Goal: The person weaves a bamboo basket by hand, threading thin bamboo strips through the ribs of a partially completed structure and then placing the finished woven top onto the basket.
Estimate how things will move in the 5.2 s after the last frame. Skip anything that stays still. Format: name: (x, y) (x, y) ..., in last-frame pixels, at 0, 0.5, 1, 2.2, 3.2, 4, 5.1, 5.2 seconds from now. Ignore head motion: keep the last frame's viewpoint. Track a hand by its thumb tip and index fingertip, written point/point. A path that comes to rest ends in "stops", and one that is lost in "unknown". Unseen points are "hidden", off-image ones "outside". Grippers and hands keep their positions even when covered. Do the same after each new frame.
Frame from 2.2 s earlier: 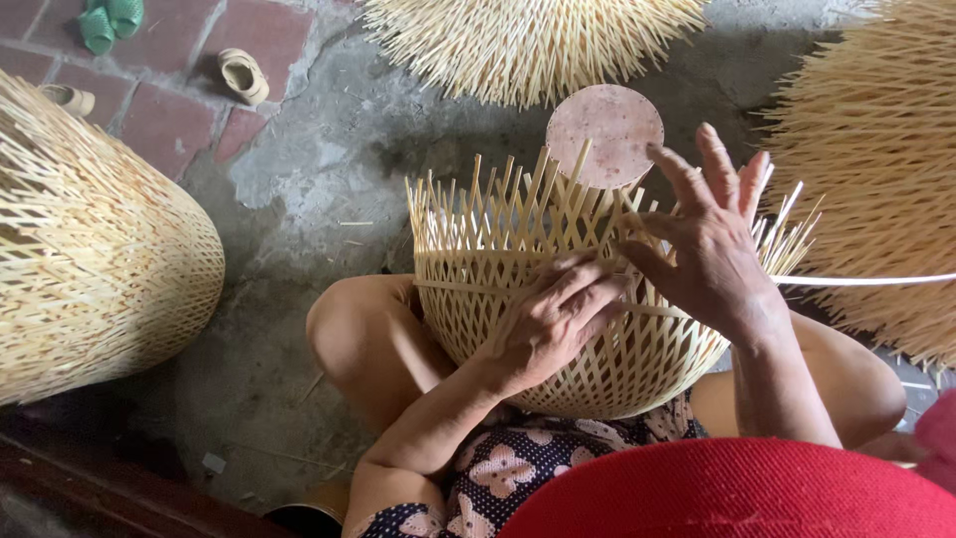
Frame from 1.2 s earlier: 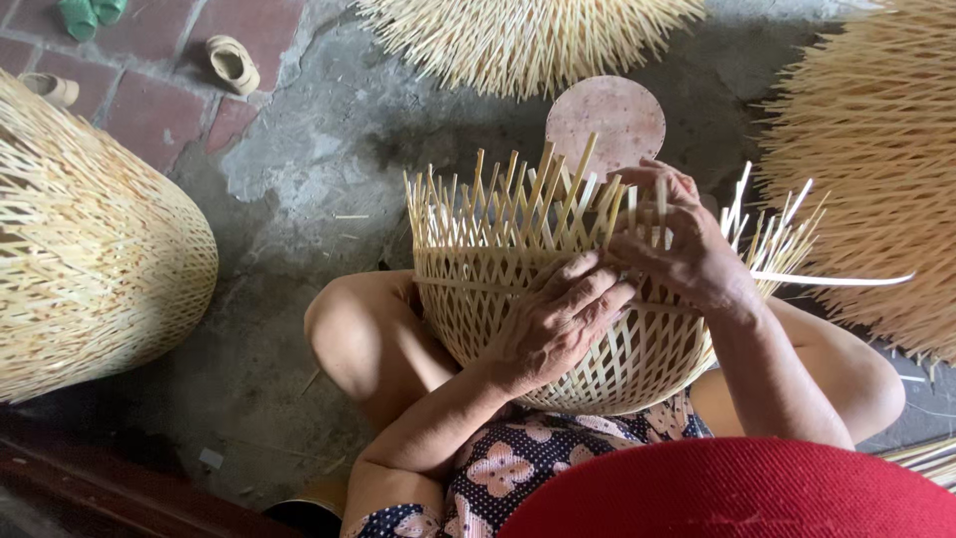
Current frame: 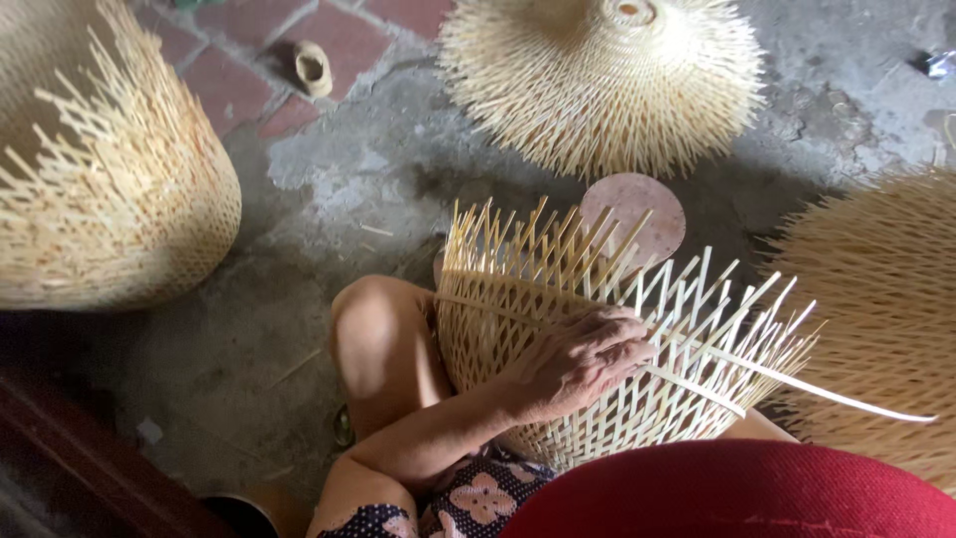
partly woven bamboo basket: (597, 341) (617, 346) (603, 364) (583, 360) (607, 364) (626, 360) stops
long thin bamboo strip: (784, 378) (798, 370) (807, 385) (794, 373) (801, 364) (755, 369) (809, 374) (777, 364)
left hand: (638, 364)/(647, 348) (642, 362)/(650, 340) (591, 345)/(580, 273) (454, 266)/(445, 257) (620, 336)/(624, 297) (637, 326)/(656, 315) (648, 347)/(668, 302) (654, 346)/(672, 301)
right hand: (728, 366)/(761, 343) (757, 386)/(777, 379) (751, 411)/(773, 385) (744, 372)/(732, 357) (784, 386)/(759, 364) (652, 333)/(672, 318) (694, 349)/(694, 345) (712, 350)/(710, 337)

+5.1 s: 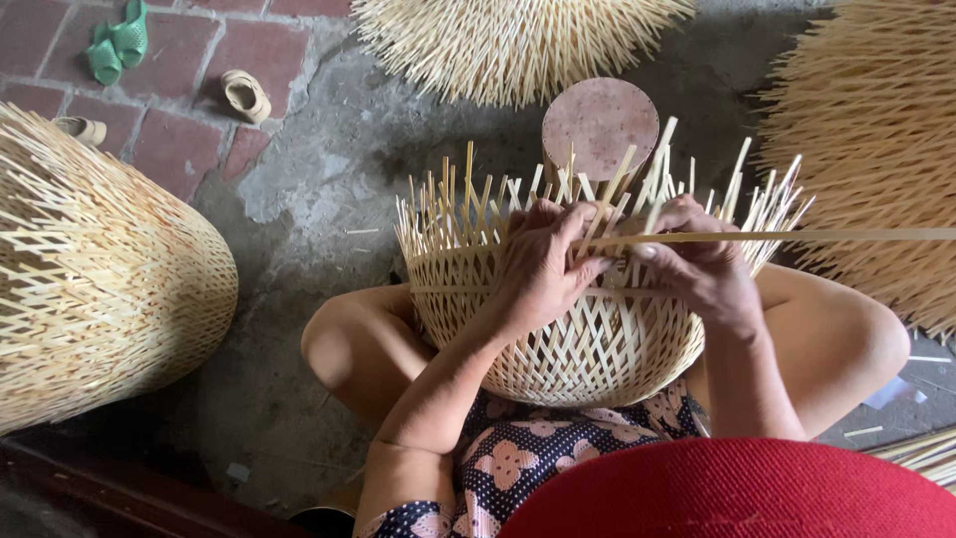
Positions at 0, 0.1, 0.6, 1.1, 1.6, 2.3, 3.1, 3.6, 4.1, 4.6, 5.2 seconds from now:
partly woven bamboo basket: (571, 294) (572, 293) (572, 291) (560, 289) (564, 294) (581, 287) (603, 285) (599, 284) (614, 285) (607, 286) (594, 284)
long thin bamboo strip: (769, 236) (732, 238) (767, 236) (774, 250) (773, 238) (715, 240) (795, 248) (796, 246) (820, 240) (817, 242) (817, 249)
left hand: (606, 265)/(602, 215) (610, 262)/(604, 212) (612, 266)/(608, 217) (606, 256)/(598, 197) (581, 246)/(602, 197) (610, 275)/(597, 222) (621, 270)/(640, 209) (624, 270)/(642, 210) (626, 269)/(638, 243) stops
right hand: (644, 253)/(642, 249) (659, 248)/(654, 236) (645, 247)/(639, 229) (659, 254)/(671, 237) (636, 263)/(643, 263) (665, 243)/(680, 238) (717, 262)/(738, 236) (707, 283)/(714, 271) (702, 277)/(716, 261) (682, 279)/(693, 250) (676, 270)/(685, 262)

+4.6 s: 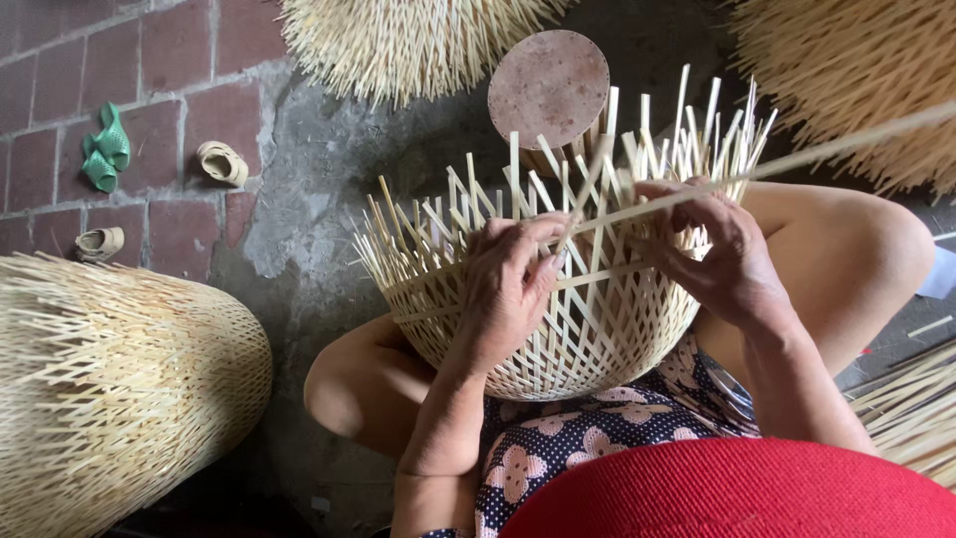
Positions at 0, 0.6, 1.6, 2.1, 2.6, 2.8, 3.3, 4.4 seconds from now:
partly woven bamboo basket: (553, 276) (541, 276) (539, 275) (538, 282) (537, 278) (536, 276) (539, 277) (530, 279)
long thin bamboo strip: (762, 170) (756, 183) (752, 183) (749, 193) (755, 190) (741, 189) (745, 177) (719, 226)
right hand: (634, 245)/(636, 212) (626, 237)/(637, 224) (614, 248)/(629, 226) (610, 237)/(636, 220) (599, 264)/(617, 242) (636, 233)/(635, 226) (578, 241)/(593, 238) (606, 239)/(597, 211)

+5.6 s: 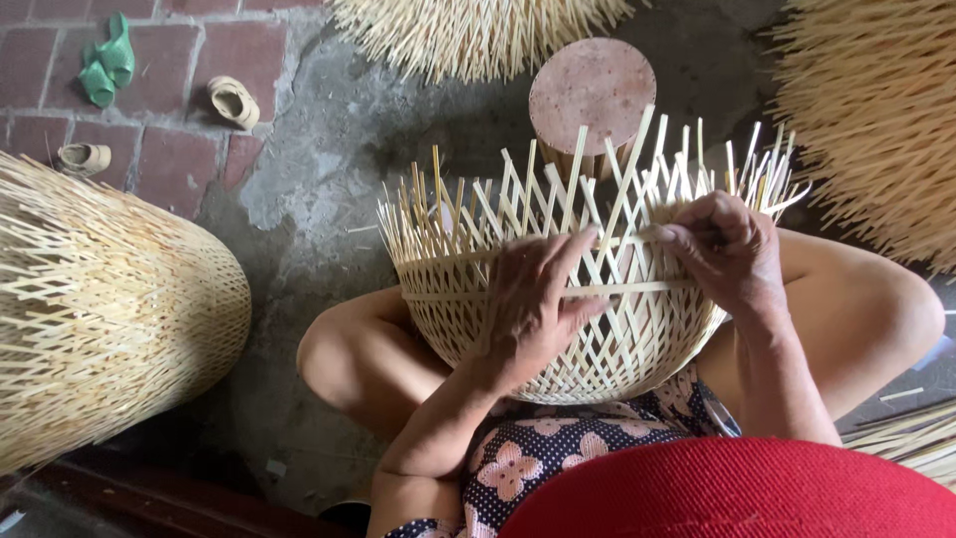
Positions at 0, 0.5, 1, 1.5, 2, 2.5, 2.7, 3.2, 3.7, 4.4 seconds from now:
partly woven bamboo basket: (571, 287) (567, 288) (558, 286) (554, 287) (563, 289) (564, 283) (567, 296) (583, 266) (565, 273) (565, 279)
long thin bamboo strip: (717, 224) (694, 235) (691, 225) (709, 236) (716, 239) (755, 206) (750, 201) (773, 162) (734, 163) (728, 174)
left hand: (610, 300)/(582, 236) (596, 280)/(581, 217) (582, 263)/(558, 207) (579, 264)/(558, 212) (575, 272)/(551, 217) (561, 251)/(543, 209) (548, 240)/(532, 193) (537, 214)/(516, 172) (503, 219)/(489, 183) (503, 231)/(493, 199)
right hand: (663, 234)/(677, 232) (663, 250)/(675, 230) (661, 238)/(671, 234) (741, 250)/(749, 235) (778, 250)/(775, 232) (759, 231)/(758, 212) (753, 228)/(758, 209) (741, 227)/(720, 236) (708, 177)/(688, 197) (672, 180)/(658, 200)

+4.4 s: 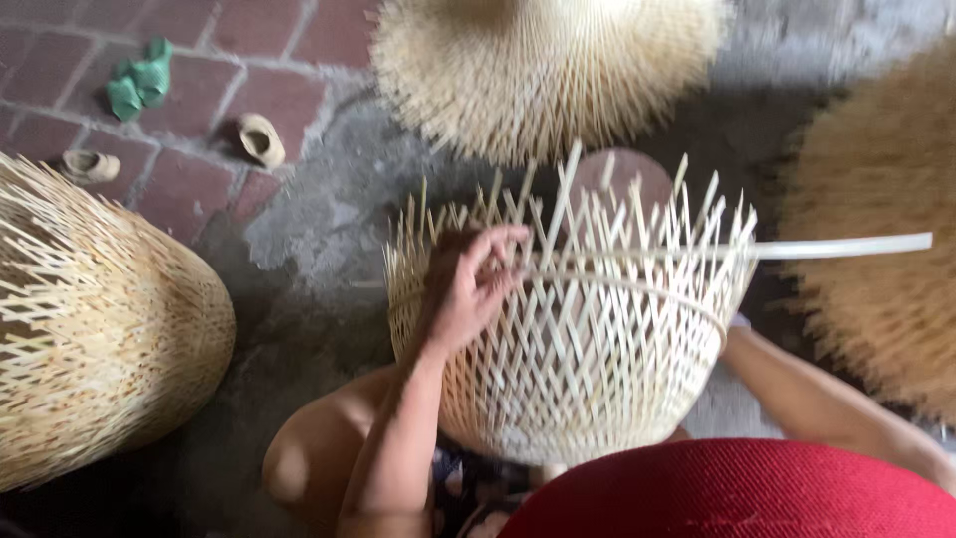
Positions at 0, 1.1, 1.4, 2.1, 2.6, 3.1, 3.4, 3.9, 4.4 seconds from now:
partly woven bamboo basket: (568, 326) (609, 351) (606, 347) (598, 322) (637, 177) (628, 189) (630, 194) (632, 193) (642, 172)
long thin bamboo strip: (739, 251) (704, 275) (688, 270) (692, 229) (818, 62) hidden hidden hidden hidden
left hand: (530, 269)/(526, 238) (490, 324)/(476, 301) (487, 348)/(450, 293) (428, 280)/(428, 238) (454, 142)/(490, 138) (459, 151)/(493, 158) (463, 154)/(494, 163) (476, 155)/(509, 155) (472, 142)/(502, 139)
right hand: (668, 253)/(652, 269) (668, 263)/(654, 275) (681, 256)/(667, 266) (669, 243)/(656, 250) (791, 141)/(770, 152) (826, 142)/(776, 157) (837, 164)/(813, 185) (756, 203)/(768, 160) (813, 126)/(815, 119)

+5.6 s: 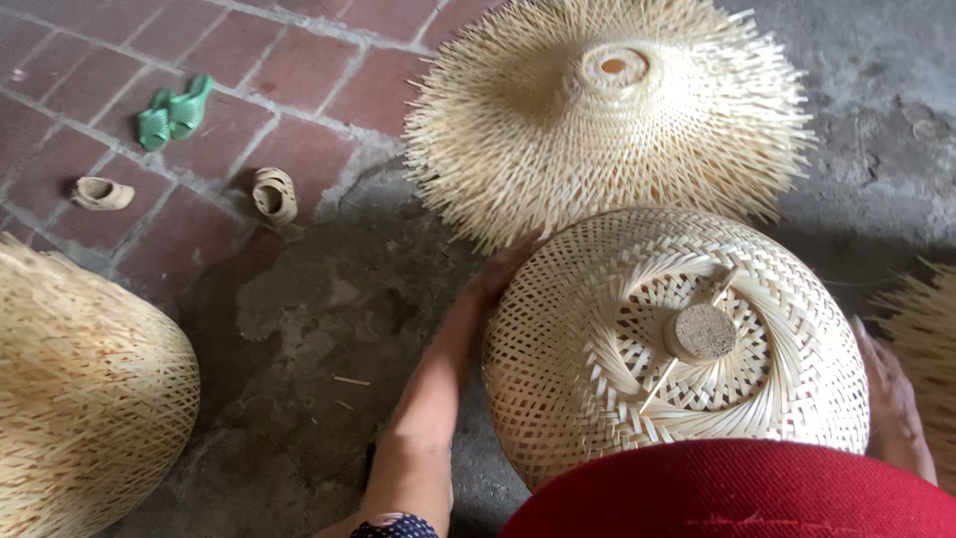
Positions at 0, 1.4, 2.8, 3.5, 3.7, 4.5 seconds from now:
partly woven bamboo basket: (677, 347) (662, 361) (635, 393) (633, 395) (634, 394) (657, 384)
left hand: (537, 236)/(543, 227) (598, 196)/(618, 207) (614, 236)/(622, 234) (613, 228)/(618, 237) (612, 226)/(618, 234) (535, 239)/(546, 245)
right hand: (838, 329)/(845, 300) (833, 328)/(817, 315) (787, 314)/(762, 311) (790, 339)/(768, 344) (793, 336)/(771, 336) (814, 328)/(802, 337)

